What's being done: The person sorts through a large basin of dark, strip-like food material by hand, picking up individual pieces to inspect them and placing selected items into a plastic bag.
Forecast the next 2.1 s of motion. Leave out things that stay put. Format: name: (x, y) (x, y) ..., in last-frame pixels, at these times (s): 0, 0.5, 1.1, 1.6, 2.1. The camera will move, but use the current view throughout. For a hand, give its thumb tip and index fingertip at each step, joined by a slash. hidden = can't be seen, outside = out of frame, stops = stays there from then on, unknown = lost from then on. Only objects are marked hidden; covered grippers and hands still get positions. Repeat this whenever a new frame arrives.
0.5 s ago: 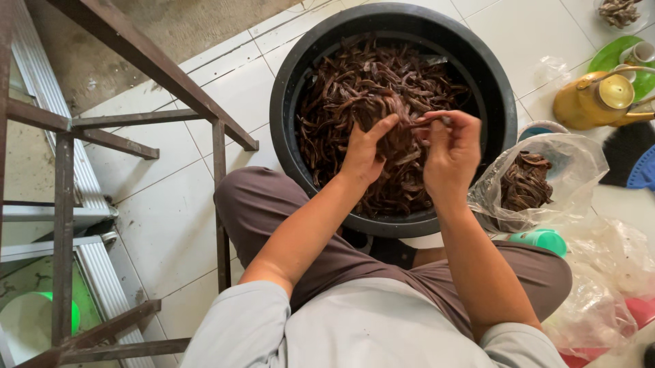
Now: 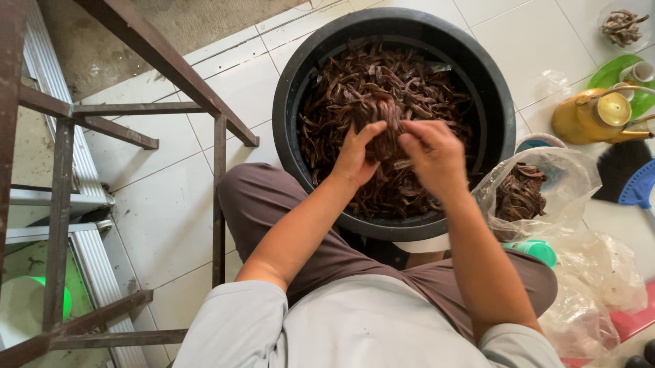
bunch of dark brown strips: (379, 125) (380, 129) (374, 139) (391, 145) (388, 139)
left hand: (381, 124)/(380, 110) (389, 137)/(386, 119) (369, 135)/(382, 121) (387, 137)/(403, 123) (379, 128)/(396, 122)
right hand: (405, 137)/(406, 123) (406, 144)/(408, 133) (443, 128)/(439, 113) (453, 124)/(437, 109) (456, 106)/(450, 95)

